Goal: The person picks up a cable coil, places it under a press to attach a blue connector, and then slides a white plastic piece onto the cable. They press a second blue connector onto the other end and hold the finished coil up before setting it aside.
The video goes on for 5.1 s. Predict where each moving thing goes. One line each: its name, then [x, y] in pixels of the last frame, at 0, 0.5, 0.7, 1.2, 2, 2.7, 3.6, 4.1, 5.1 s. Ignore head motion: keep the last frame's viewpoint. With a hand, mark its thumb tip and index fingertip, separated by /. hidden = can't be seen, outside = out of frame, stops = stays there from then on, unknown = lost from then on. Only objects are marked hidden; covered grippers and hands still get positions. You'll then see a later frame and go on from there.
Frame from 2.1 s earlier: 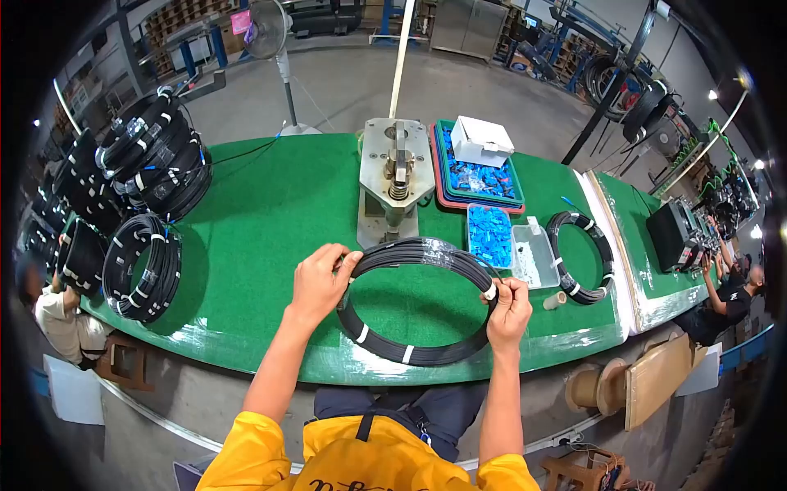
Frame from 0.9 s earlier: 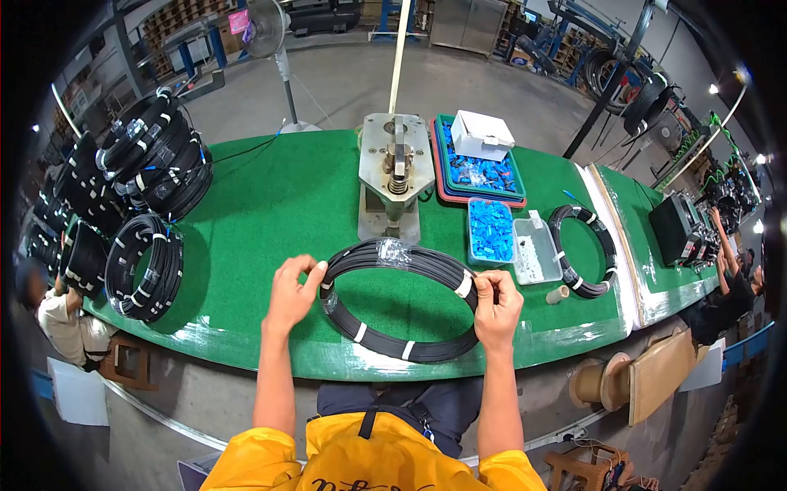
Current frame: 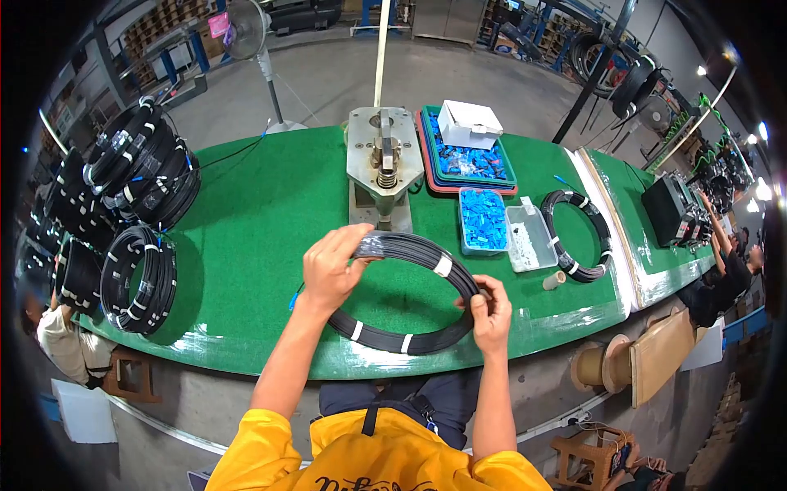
black cable coil with white tape bands: [400, 293] [383, 323] [376, 331] [374, 337] [371, 336] [375, 324] [369, 321] stops
left hand: [373, 251]/[368, 227] [332, 269]/[319, 262] [328, 290]/[317, 290] [338, 289]/[321, 269] [386, 275]/[390, 253] [371, 235]/[353, 255] [355, 229]/[348, 243] stops
right hand: [474, 294]/[474, 279] [435, 284]/[440, 266] [408, 282]/[414, 268] [433, 290]/[430, 286] [399, 265]/[398, 259] [399, 238]/[399, 232] [392, 230]/[391, 239] stops

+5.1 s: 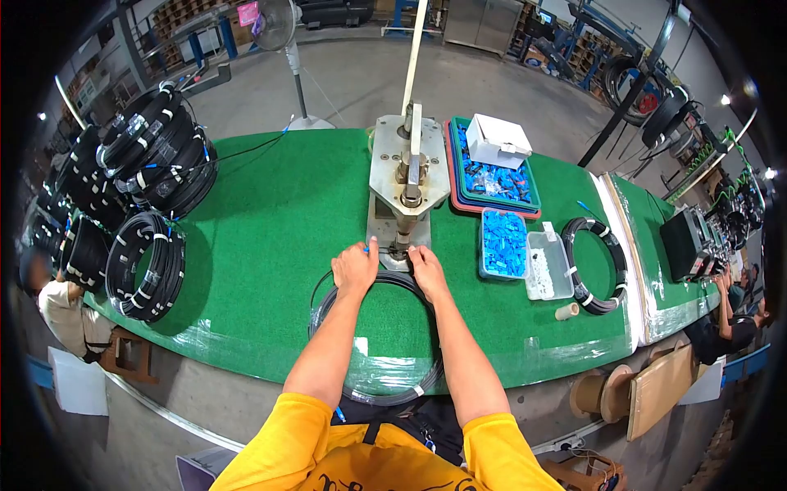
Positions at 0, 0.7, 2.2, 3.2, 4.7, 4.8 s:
left hand: [372, 244]/[363, 256] [381, 251]/[379, 243] [384, 250]/[372, 256] [377, 248]/[371, 253] [386, 250]/[371, 260] [386, 250]/[371, 260]

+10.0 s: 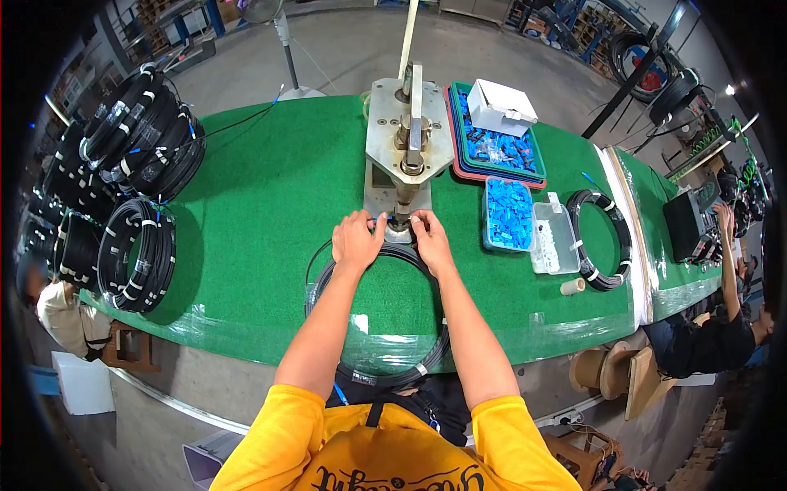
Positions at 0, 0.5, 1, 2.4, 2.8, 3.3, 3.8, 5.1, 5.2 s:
left hand: [383, 217]/[369, 227] [384, 216]/[368, 228] [383, 217]/[369, 228] [384, 214]/[367, 223] [384, 214]/[367, 223] [379, 213]/[367, 222] [376, 222]/[375, 213] [373, 233]/[381, 212] [372, 233]/[380, 212]

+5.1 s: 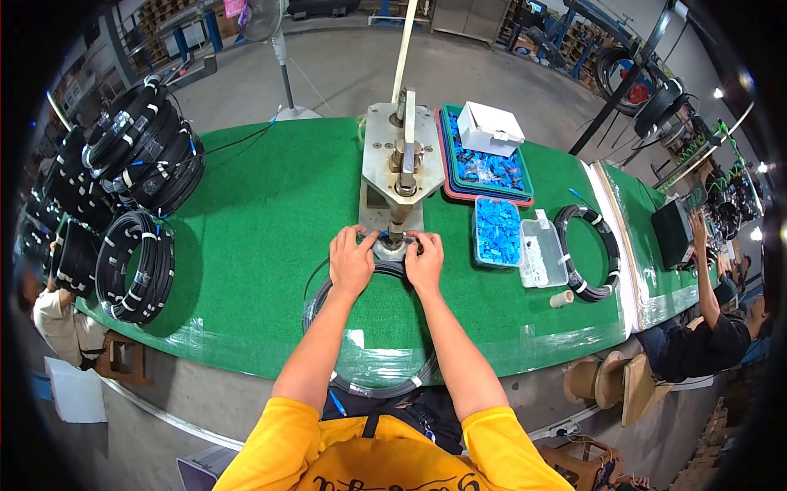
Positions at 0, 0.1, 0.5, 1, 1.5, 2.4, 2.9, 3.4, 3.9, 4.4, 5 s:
left hand: [368, 251]/[375, 231] [367, 251]/[374, 232] [366, 251]/[375, 233] [367, 247]/[367, 232] [375, 241]/[372, 235] [372, 240]/[373, 234] [372, 238]/[372, 235] [375, 239]/[367, 238] [377, 241]/[368, 241] [383, 250]/[372, 253] [395, 278]/[383, 266]
right hand: [414, 244]/[410, 234] [415, 244]/[411, 234] [413, 245]/[411, 234] [415, 245]/[415, 232] [409, 242]/[409, 232] [413, 243]/[409, 232] [410, 242]/[408, 230] [406, 241]/[407, 232] [406, 235]/[408, 230] [417, 240]/[417, 241] [404, 288]/[417, 276]

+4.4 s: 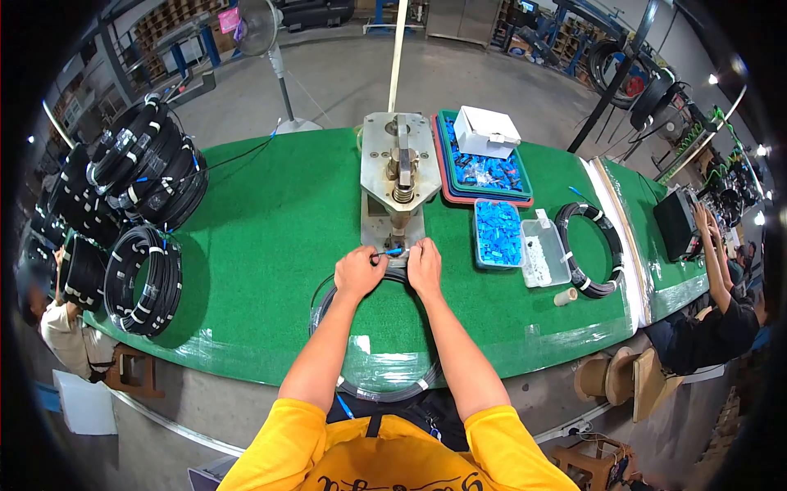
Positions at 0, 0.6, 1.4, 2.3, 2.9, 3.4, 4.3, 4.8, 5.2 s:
black cable coil with white tape bands: [376, 334] [385, 338] [452, 322] [466, 309] [463, 311] [460, 316] [427, 366] [440, 373] [441, 375]
small blue connector housing: hidden hidden hidden hidden [509, 250] [499, 265] [474, 309] [469, 332] [467, 351]
left hand: [385, 257]/[375, 260] [397, 283]/[386, 272] [471, 282]/[466, 269] [485, 260]/[486, 256] [484, 258]/[483, 257] [482, 258]/[481, 256] [439, 301]/[436, 301] [436, 330]/[434, 328] [442, 344]/[444, 341]
right hand: [418, 245]/[418, 246] [407, 293]/[419, 281] [490, 280]/[496, 279] [506, 269]/[515, 256] [504, 253]/[512, 246] [496, 265]/[500, 261] [470, 308]/[472, 308] [465, 336]/[466, 320] [461, 356]/[463, 340]

